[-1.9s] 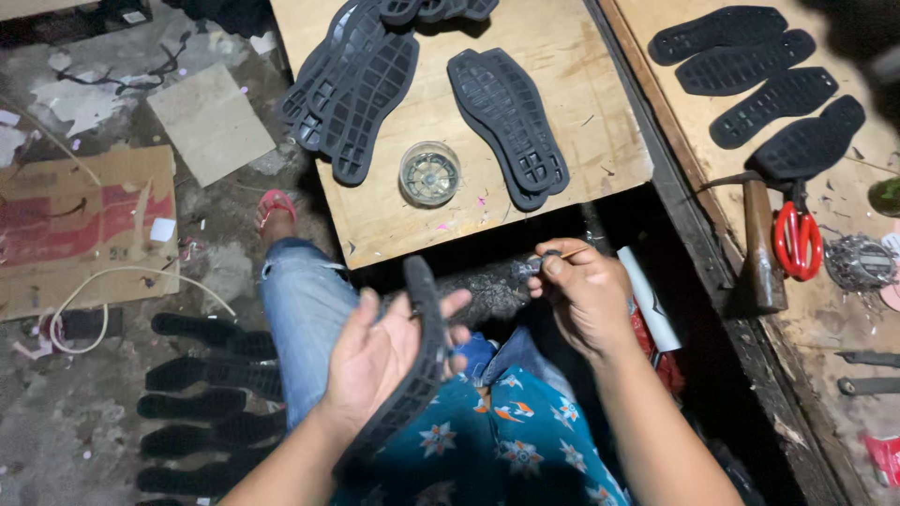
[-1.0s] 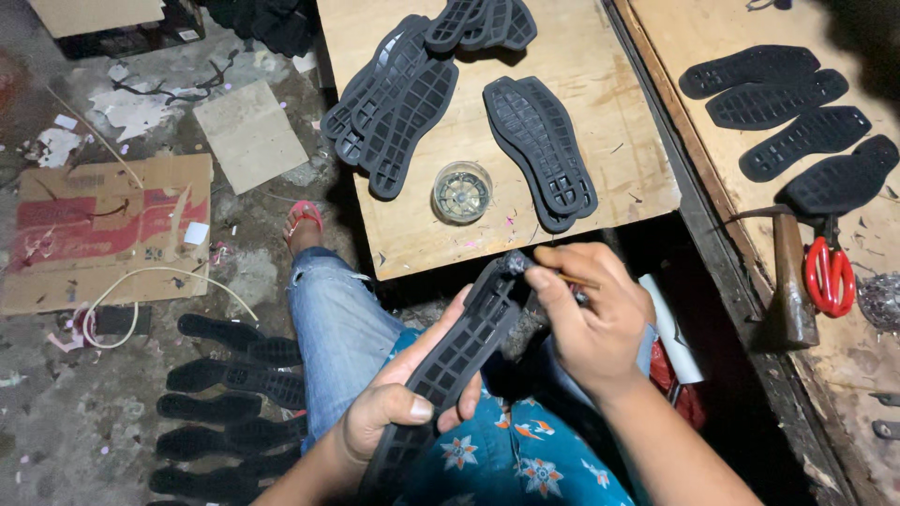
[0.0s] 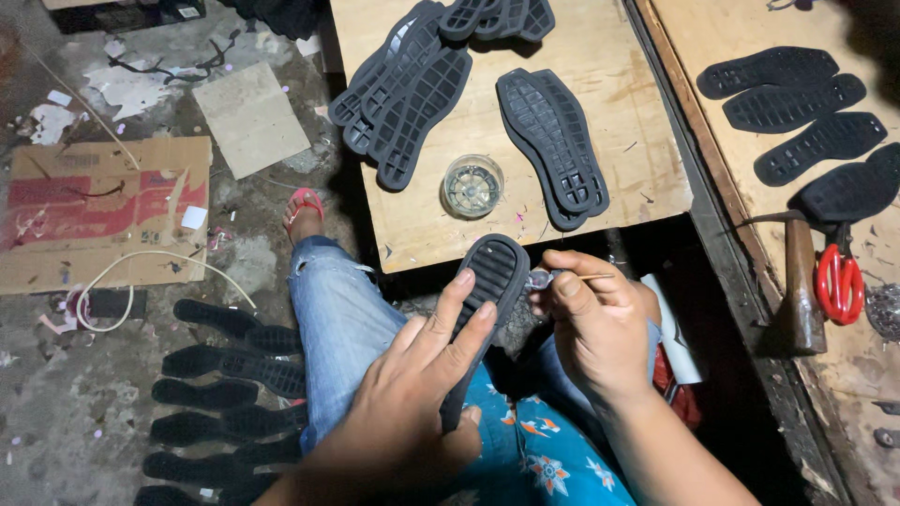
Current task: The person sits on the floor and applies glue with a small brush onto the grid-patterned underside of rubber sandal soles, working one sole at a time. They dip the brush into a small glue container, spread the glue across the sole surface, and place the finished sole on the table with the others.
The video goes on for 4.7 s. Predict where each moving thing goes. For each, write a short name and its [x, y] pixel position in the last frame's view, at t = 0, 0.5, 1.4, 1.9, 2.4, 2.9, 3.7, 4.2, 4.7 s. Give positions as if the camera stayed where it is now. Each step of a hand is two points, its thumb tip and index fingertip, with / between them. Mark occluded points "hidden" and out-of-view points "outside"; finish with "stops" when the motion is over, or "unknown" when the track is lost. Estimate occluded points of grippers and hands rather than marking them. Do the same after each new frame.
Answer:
black grid-patterned rubber sole: [474, 326] [426, 348] [402, 354] [374, 342] [367, 335] [398, 330] [418, 288] [433, 256] [440, 234]
small glue brush: [557, 278] [532, 276] [502, 290] [493, 193] [492, 186] [481, 271] [460, 343] [473, 341] [453, 354]
left hand: [462, 417]/[486, 306] [402, 393]/[446, 280] [355, 371]/[444, 282] [329, 356]/[418, 299] [303, 361]/[400, 283] [344, 371]/[418, 269] [365, 297]/[429, 221] [391, 249]/[442, 172] [407, 226]/[435, 148]
right hand: [569, 283]/[554, 260] [530, 282]/[533, 263] [511, 290]/[513, 272] [495, 198]/[497, 185] [498, 191]/[499, 177] [498, 274]/[488, 256] [481, 347]/[472, 329] [490, 345]/[484, 325] [475, 369]/[471, 347]

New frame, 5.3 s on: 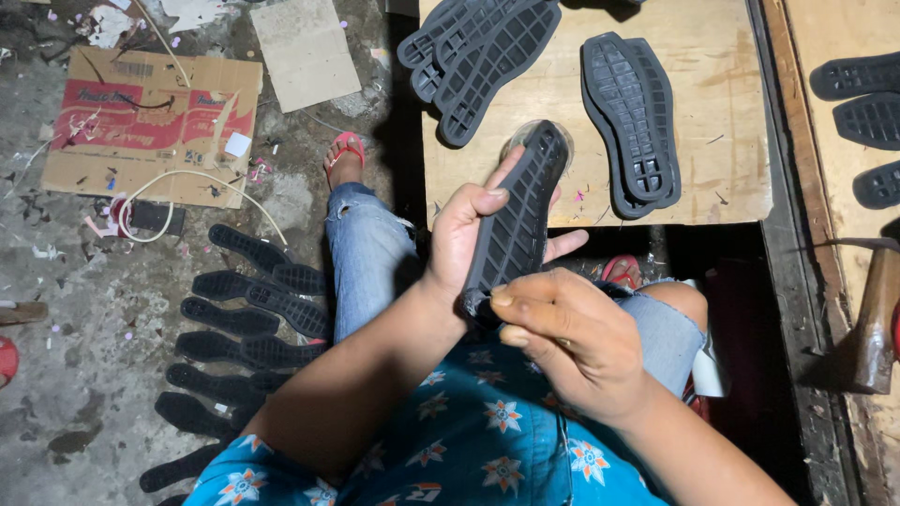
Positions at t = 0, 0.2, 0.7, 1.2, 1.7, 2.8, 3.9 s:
black grid-patterned rubber sole: [516, 219] [501, 208] [521, 221] [523, 261] [501, 280] [459, 314] [453, 306]
small glue brush: [492, 312] [514, 325] [489, 319] [532, 247] [561, 263] [483, 294] [568, 240]
left hand: [497, 196]/[528, 143] [469, 181]/[517, 120] [497, 207]/[531, 147] [459, 198]/[558, 181] [377, 238]/[519, 200] [426, 242]/[516, 219] [414, 303]/[493, 222]
right hand: [508, 339]/[509, 312] [530, 343]/[528, 322] [508, 342]/[511, 318] [529, 285]/[531, 265] [584, 291]/[587, 264] [501, 304]/[509, 283] [574, 267]/[575, 246]

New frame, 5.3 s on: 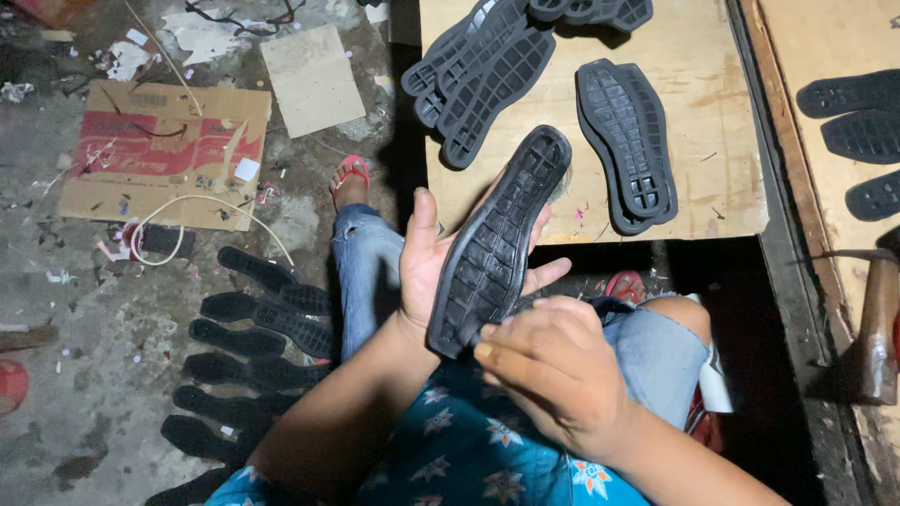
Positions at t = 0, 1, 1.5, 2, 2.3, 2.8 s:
black grid-patterned rubber sole: [498, 242] [496, 277] [502, 295] [512, 250] [570, 213] outside
small glue brush: [478, 342] [653, 234] [634, 274] [644, 301] [647, 311] [618, 324]
left hand: [413, 193]/[517, 173] [396, 243]/[522, 212] [403, 269]/[525, 241] [442, 236]/[521, 219] [559, 227]/[593, 163] [825, 4]/outside
right hand: [492, 368]/[492, 342] [695, 239]/[676, 225] [669, 273]/[654, 261] [670, 305]/[657, 296] [673, 317]/[660, 305] [645, 328]/[637, 317]

